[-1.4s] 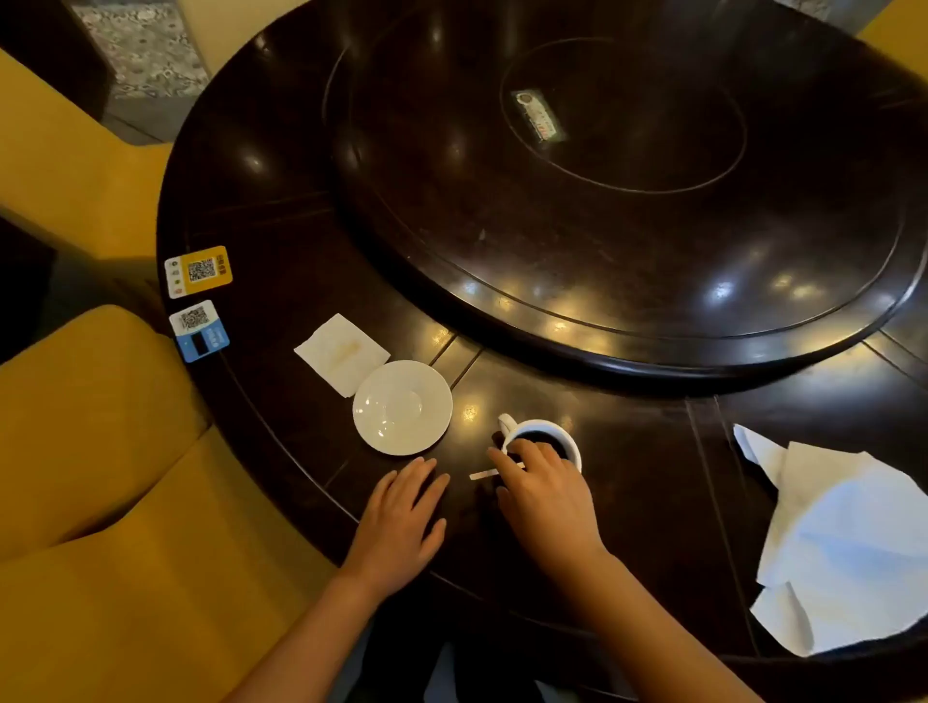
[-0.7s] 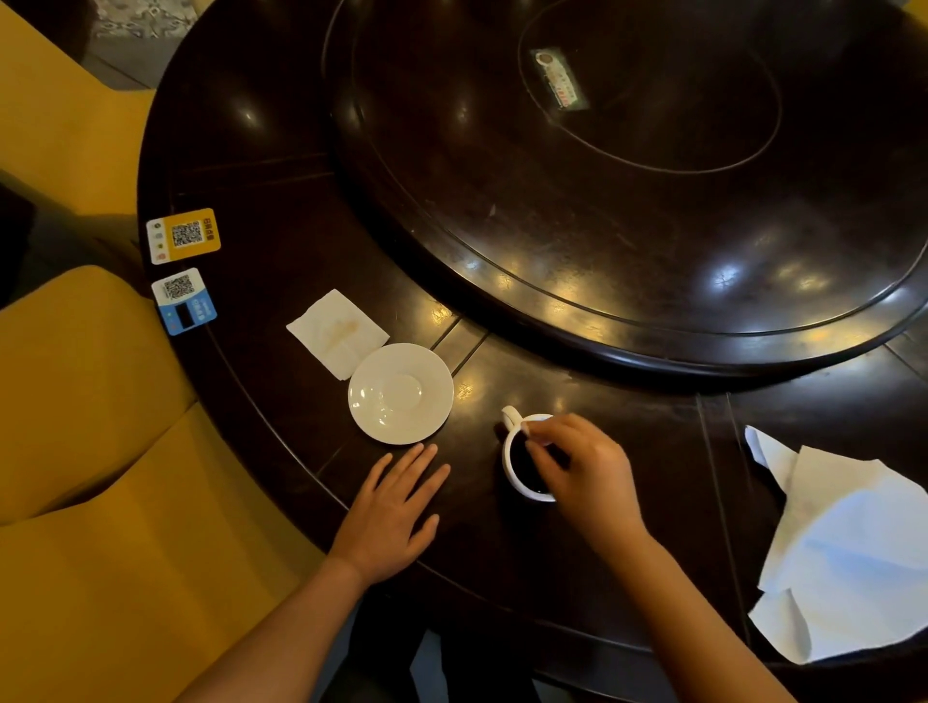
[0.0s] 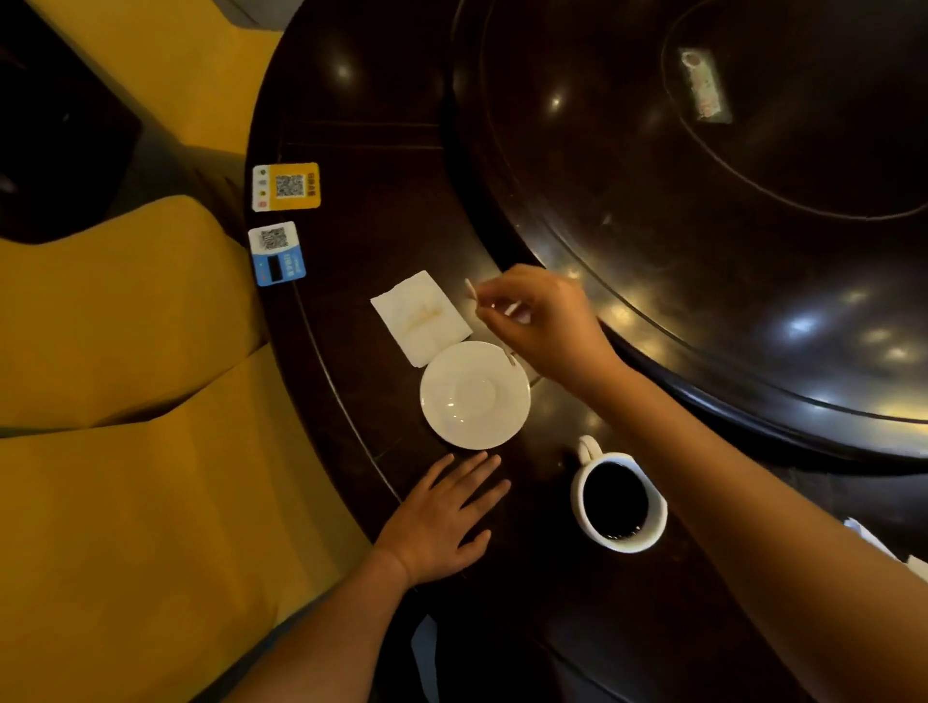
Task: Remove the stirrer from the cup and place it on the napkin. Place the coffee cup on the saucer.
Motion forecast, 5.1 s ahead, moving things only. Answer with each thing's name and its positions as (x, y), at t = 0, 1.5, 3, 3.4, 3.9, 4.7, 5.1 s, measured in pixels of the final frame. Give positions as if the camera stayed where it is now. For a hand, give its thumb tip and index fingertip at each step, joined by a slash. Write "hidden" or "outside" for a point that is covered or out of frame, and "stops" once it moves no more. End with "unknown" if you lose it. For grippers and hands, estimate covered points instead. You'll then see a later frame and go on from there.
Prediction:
wooden stirrer: (493, 328) (394, 335) stops
white coffee cup: (618, 502) (618, 502) (522, 392) (474, 380) (473, 383) (479, 390) (479, 390)
left hand: (486, 534)/(501, 482) (484, 538)/(496, 494) (485, 529)/(504, 477) (487, 533)/(501, 484) (487, 534)/(501, 485) (487, 529)/(498, 481) (554, 531)/(550, 493)
right hand: (482, 306)/(471, 290) (466, 424)/(480, 387) (488, 431)/(517, 343) (444, 413)/(469, 333) (446, 415)/(470, 338) (538, 465)/(554, 438) (691, 644)/(699, 629)

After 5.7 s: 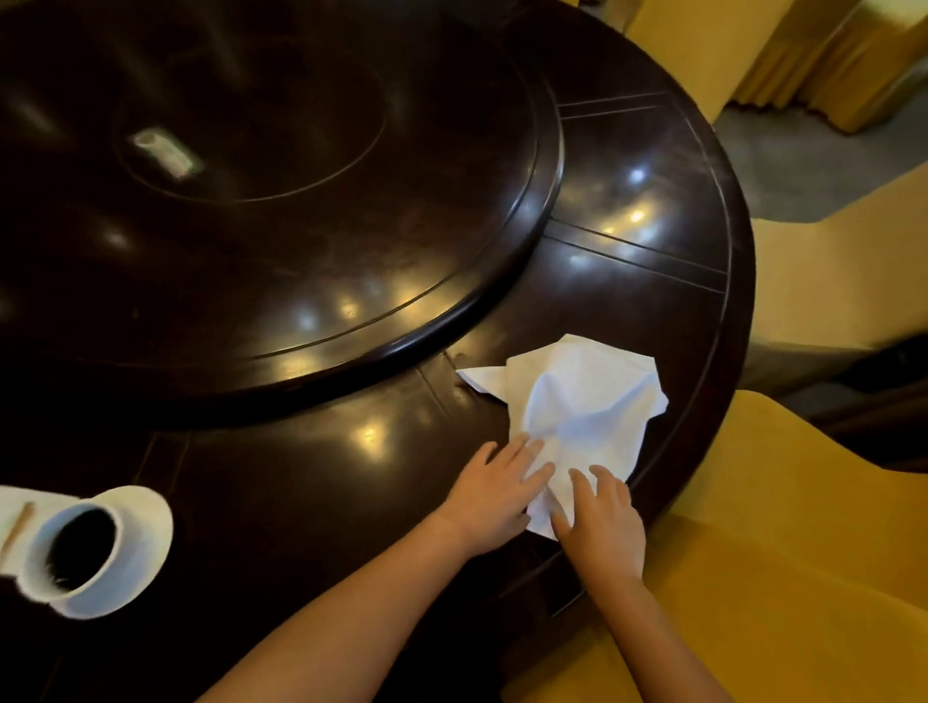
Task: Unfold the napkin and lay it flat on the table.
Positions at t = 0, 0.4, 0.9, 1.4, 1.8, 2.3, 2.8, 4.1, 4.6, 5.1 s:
white cloth napkin: (580, 420) (573, 421) (447, 413) (422, 439) (336, 482) (326, 461) (250, 149) (382, 442) (384, 456) (388, 452)
left hand: (524, 501)/(547, 452) (501, 464)/(506, 462) (291, 436)/(302, 417) (390, 461)/(396, 453) (241, 448)/(247, 457) (133, 423)/(133, 433) outside (295, 674)/(299, 651) (301, 691)/(297, 643) (323, 583)/(304, 533)
right hand: (554, 506)/(575, 473) (587, 491)/(583, 501) (562, 435)/(554, 430) (395, 420)/(385, 418) (463, 410)/(452, 418) (429, 269)/(419, 275) outside (543, 562)/(544, 546) (517, 574)/(521, 537) (449, 527)/(453, 473)

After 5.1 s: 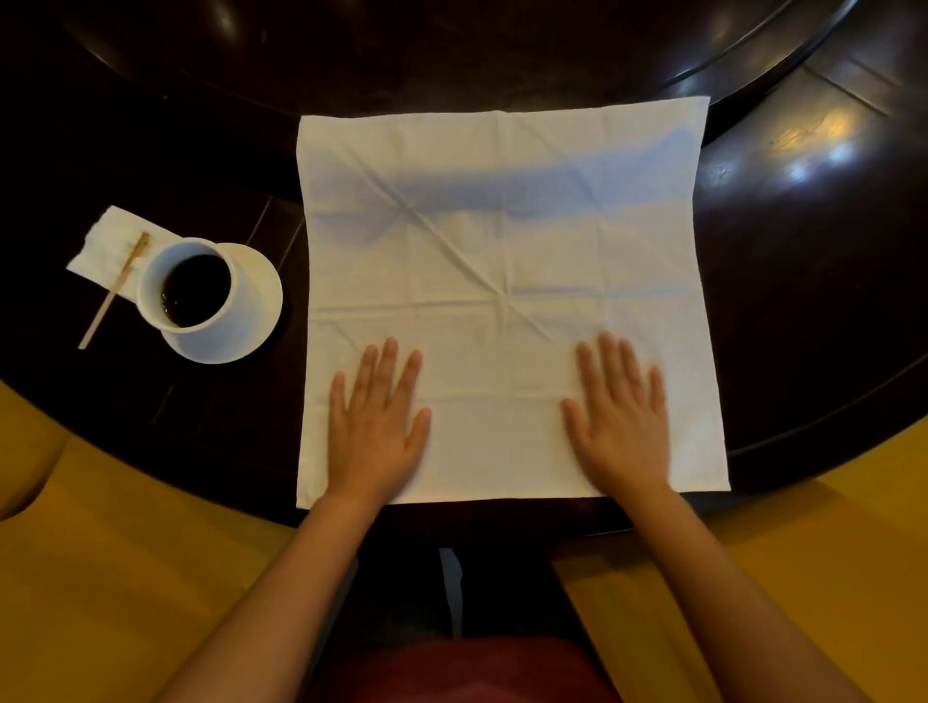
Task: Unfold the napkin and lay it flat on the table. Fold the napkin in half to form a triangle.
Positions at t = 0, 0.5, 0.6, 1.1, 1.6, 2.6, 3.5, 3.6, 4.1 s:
white cloth napkin: (505, 302) (500, 305) (499, 305) (502, 317) (505, 337) (514, 341) (434, 290) (429, 286) (421, 273)
left hand: (422, 409)/(409, 354) (467, 313)/(455, 256) (472, 295)/(471, 241) (427, 309)/(405, 254) (463, 341)/(442, 287) (618, 459)/(619, 435) (313, 233)/(317, 228) (313, 226)/(318, 223) (305, 224)/(309, 220)
right hand: (569, 399)/(587, 343) (502, 303)/(506, 253) (490, 292)/(487, 244) (557, 273)/(576, 217) (592, 378)/(587, 312) (642, 403)/(636, 392) (376, 145)/(374, 146) (368, 143)/(369, 147) (369, 171)/(369, 157)

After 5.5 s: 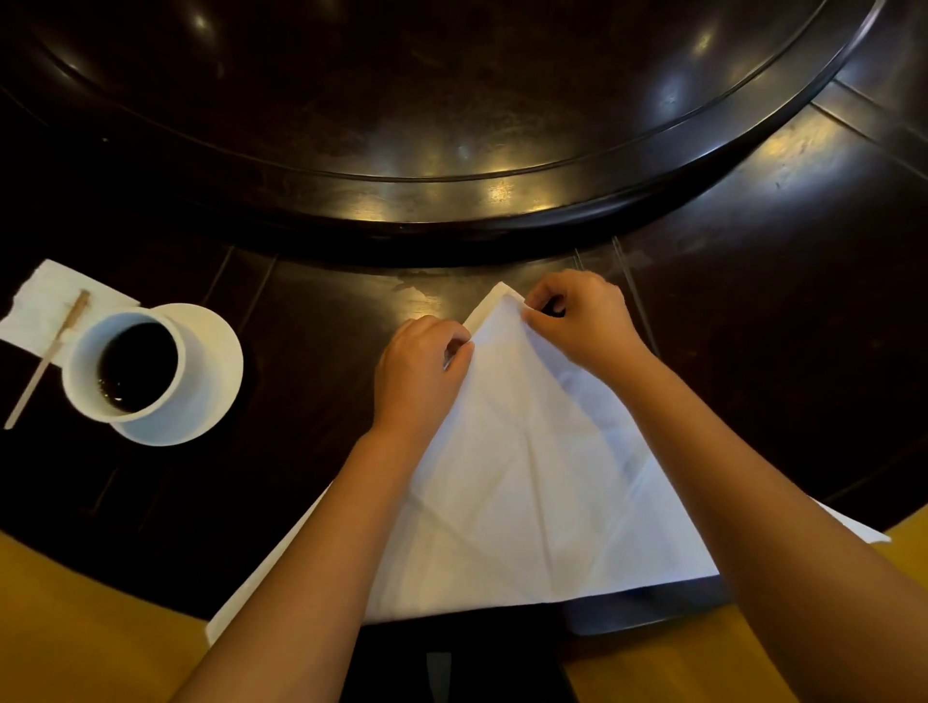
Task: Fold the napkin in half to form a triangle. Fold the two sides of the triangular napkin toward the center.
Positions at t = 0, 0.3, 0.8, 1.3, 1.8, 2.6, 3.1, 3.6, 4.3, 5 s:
white cloth napkin: (529, 486) (528, 482) (520, 479) (487, 423) (500, 423) (488, 430) (483, 436) (490, 456) (484, 451) (468, 446)
left hand: (465, 339)/(465, 338) (464, 324)/(462, 330) (498, 432)/(485, 369) (468, 396)/(454, 335) (507, 458)/(488, 389) (484, 459)/(474, 400) (285, 517)/(259, 456) (455, 480)/(425, 413) (529, 480)/(507, 404) (569, 490)/(559, 417)
right hand: (522, 304)/(528, 304) (518, 291)/(524, 296) (520, 408)/(521, 353) (507, 400)/(516, 342) (647, 478)/(672, 418) (506, 460)/(512, 399) (497, 476)/(504, 409) (454, 435)/(450, 373) (621, 437)/(645, 382) (798, 531)/(811, 520)

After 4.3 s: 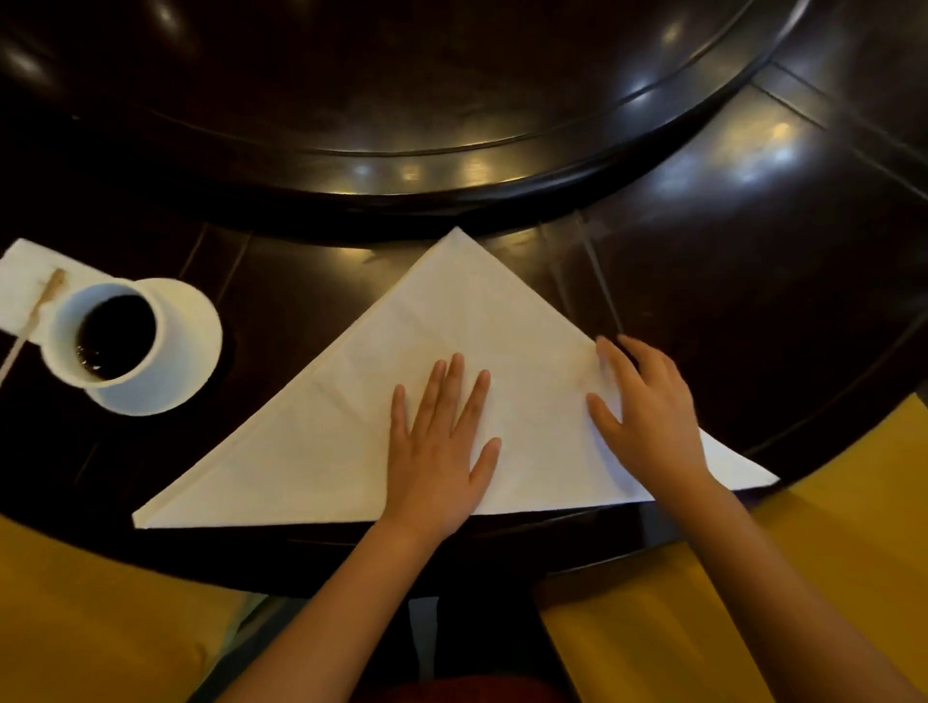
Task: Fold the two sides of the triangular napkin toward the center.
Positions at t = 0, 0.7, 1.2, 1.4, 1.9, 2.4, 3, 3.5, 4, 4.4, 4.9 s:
white cloth napkin: (457, 410) (443, 407) (460, 415) (457, 414) (426, 400) (416, 398) (420, 396) (413, 394) (420, 396) (419, 397) (427, 385)
left hand: (499, 432)/(477, 364) (537, 444)/(527, 377) (546, 431)/(521, 371) (535, 422)/(507, 358) (515, 416)/(488, 355) (521, 429)/(492, 368) (496, 387)/(474, 327) (485, 493)/(488, 427) (493, 491)/(490, 427) (490, 494)/(489, 427) (312, 491)/(268, 440)
right hand: (585, 393)/(605, 341) (745, 472)/(756, 461) (723, 437)/(719, 421) (659, 338)/(654, 333) (475, 250)/(474, 242) (463, 242)/(462, 218) (472, 307)/(457, 260) (469, 304)/(460, 253) (495, 472)/(523, 390) (553, 391)/(574, 327) (375, 460)/(366, 388)

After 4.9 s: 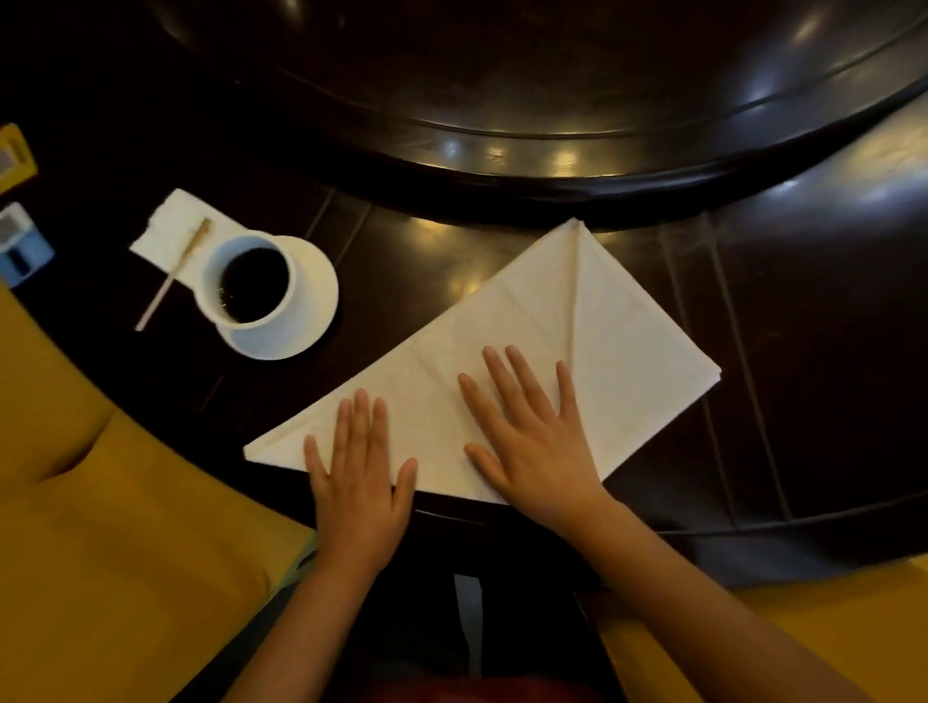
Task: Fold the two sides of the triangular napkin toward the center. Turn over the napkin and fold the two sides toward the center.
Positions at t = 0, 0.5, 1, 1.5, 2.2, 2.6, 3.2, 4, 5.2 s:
white cloth napkin: (525, 373) (526, 370) (517, 364) (552, 360) (562, 370) (562, 365) (561, 367) (563, 383) (607, 265)
left hand: (401, 457)/(365, 401) (300, 454)/(270, 431) (369, 425)/(373, 409) (494, 344)/(506, 321) (534, 360)/(534, 297) (561, 438)/(596, 377) (553, 326)/(538, 261) (474, 354)/(463, 305) (500, 207)/(513, 200)
right hand: (465, 437)/(467, 367) (446, 438)/(449, 369) (381, 444)/(393, 405) (534, 295)/(537, 271) (557, 279)/(546, 235) (561, 283)/(549, 233) (560, 286)/(550, 232) (580, 295)/(602, 226) (714, 226)/(718, 212)

